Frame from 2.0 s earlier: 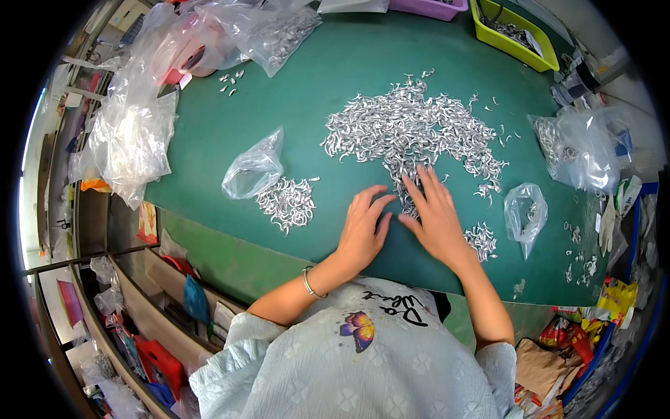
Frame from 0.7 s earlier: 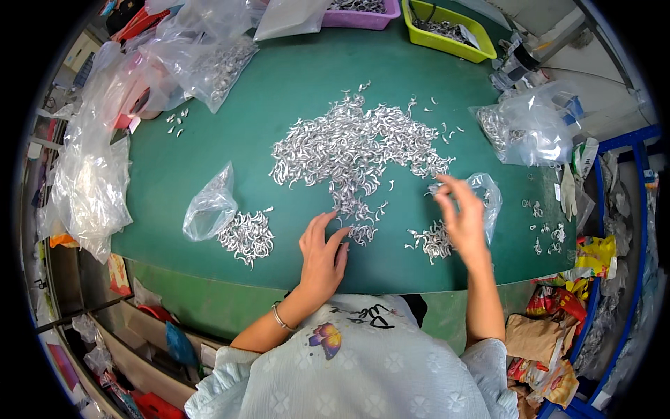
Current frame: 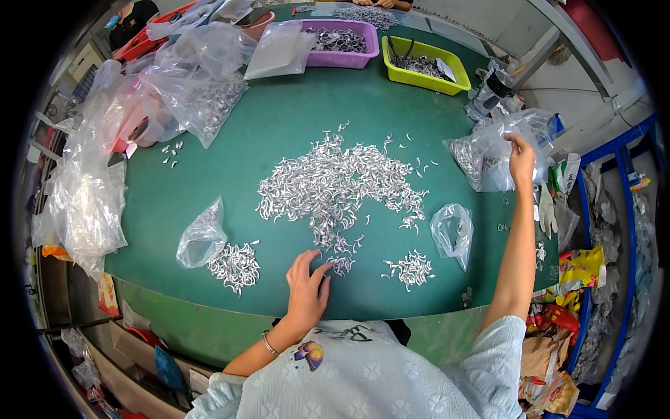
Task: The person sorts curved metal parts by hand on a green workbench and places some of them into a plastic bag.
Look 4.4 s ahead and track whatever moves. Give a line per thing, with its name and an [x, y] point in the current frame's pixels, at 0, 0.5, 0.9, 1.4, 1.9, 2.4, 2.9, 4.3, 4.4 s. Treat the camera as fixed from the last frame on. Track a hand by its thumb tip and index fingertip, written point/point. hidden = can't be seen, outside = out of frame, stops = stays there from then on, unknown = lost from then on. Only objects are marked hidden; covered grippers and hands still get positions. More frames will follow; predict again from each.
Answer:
left hand: [326, 281]/[330, 265] [328, 274]/[329, 262] [311, 260]/[310, 245] [322, 261]/[324, 245] [327, 267]/[334, 250] [334, 275]/[339, 259] [339, 280]/[344, 266] [282, 272]/[279, 256] [304, 271]/[305, 251]
right hand: [512, 141]/[507, 135] [380, 271]/[378, 260] [362, 273]/[364, 264] [364, 264]/[365, 257] [364, 279]/[368, 271] [372, 279]/[373, 271] [398, 271]/[399, 268] [333, 304]/[331, 264] [336, 311]/[332, 271]

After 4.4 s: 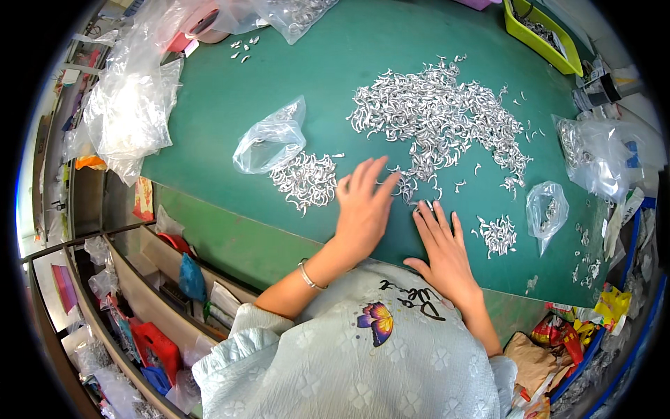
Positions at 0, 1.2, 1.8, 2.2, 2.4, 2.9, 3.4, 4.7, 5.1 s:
left hand: [387, 201]/[397, 179] [422, 242]/[432, 227] [415, 243]/[421, 232] [423, 249]/[440, 232] [415, 252]/[431, 239] [418, 250]/[431, 237] [422, 249]/[433, 238] [371, 229]/[375, 216] [371, 217]/[377, 202]
right hand: [408, 256]/[419, 211] [443, 225]/[444, 214] [445, 224]/[448, 218] [459, 204]/[462, 192] [441, 223]/[441, 217] [452, 204]/[455, 200] [462, 188]/[466, 187] [448, 218]/[452, 213] [475, 223]/[480, 214]

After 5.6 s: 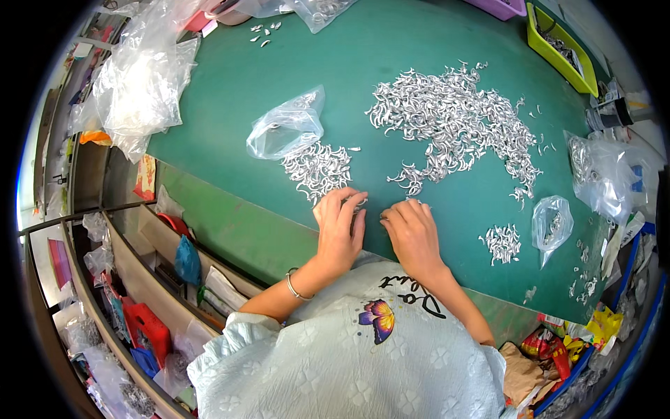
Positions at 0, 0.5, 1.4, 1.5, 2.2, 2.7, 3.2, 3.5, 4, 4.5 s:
small bunch of curved silver metal parts: [359, 203] [355, 198] [350, 206] [350, 206] [377, 195] [379, 194] [384, 196] stops
left hand: [362, 215]/[362, 193] [369, 209]/[369, 202] [399, 221]/[403, 200] [399, 221]/[403, 200] [382, 204]/[385, 187] [384, 212]/[394, 199] [395, 230]/[411, 214] [420, 254]/[433, 235] [407, 234]/[418, 220] [417, 243]/[430, 231]
right hand: [385, 226]/[387, 217] [409, 205]/[407, 187] [425, 196]/[429, 188] [426, 194]/[430, 184] [411, 225]/[411, 217] [427, 239]/[430, 228] [436, 237]/[440, 220] [459, 227]/[466, 212] [436, 246]/[438, 231] [453, 226]/[456, 216]

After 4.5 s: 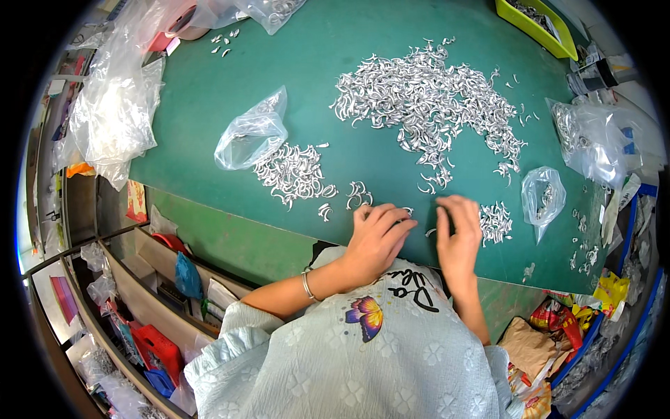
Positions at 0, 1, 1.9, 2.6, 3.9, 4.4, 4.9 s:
small bunch of curved silver metal parts: [359, 195] [359, 195] [359, 195] [359, 195] [373, 193] [361, 191] [361, 191]
left hand: [402, 234]/[414, 219] [392, 218]/[405, 204] [401, 222]/[407, 202] [392, 217]/[397, 202] [381, 212]/[386, 197] [403, 206]/[410, 180] [415, 215]/[426, 195]
right hand: [438, 212]/[440, 201] [427, 216]/[430, 196] [429, 202]/[430, 186] [414, 215]/[421, 205] [429, 235]/[435, 227] [436, 198]/[447, 168] [446, 216]/[449, 203]

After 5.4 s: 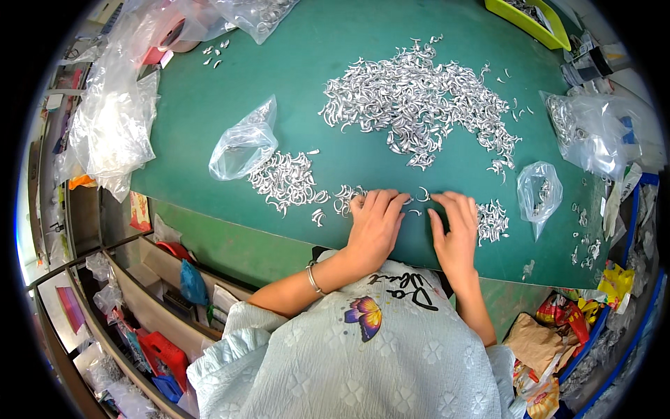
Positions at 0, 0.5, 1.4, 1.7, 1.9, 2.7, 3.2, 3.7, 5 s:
left hand: [399, 216]/[406, 196] [403, 205]/[406, 198] [401, 214]/[410, 190] [386, 209]/[388, 200] [376, 209]/[381, 195] [388, 204]/[396, 187] [391, 213]/[403, 198] [399, 199]/[407, 184] [384, 229]/[390, 214]
right hand: [430, 212]/[434, 203] [421, 218]/[424, 206] [433, 193]/[434, 179] [420, 207]/[417, 183] [415, 210]/[419, 181] [419, 227]/[418, 195] [429, 211]/[430, 196] [414, 213]/[420, 207] [401, 212]/[401, 203]

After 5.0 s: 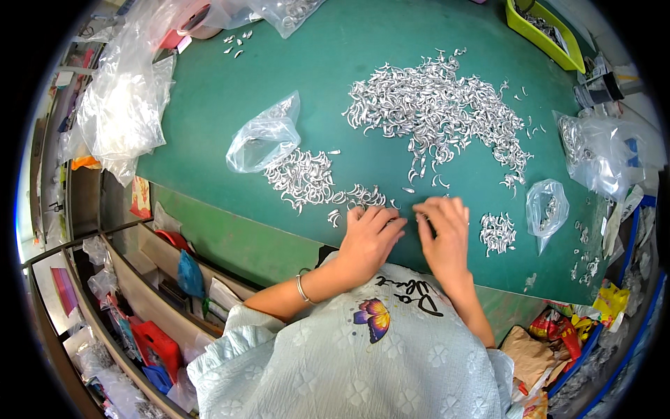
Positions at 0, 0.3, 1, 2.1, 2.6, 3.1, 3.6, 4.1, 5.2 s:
left hand: [397, 234]/[405, 220] [390, 233]/[395, 221] [396, 232]/[400, 223] [400, 227]/[408, 215] [431, 231]/[439, 222] [418, 230]/[443, 213] [414, 206]/[426, 187] [399, 211]/[411, 191] [412, 234]/[421, 221]
right hand: [415, 218]/[417, 210] [412, 205]/[416, 199] [442, 216]/[447, 210] [443, 235]/[452, 219] [464, 234]/[471, 222] [466, 230]/[472, 220] [448, 210]/[455, 202] [454, 220]/[459, 215] [423, 190]/[427, 181]

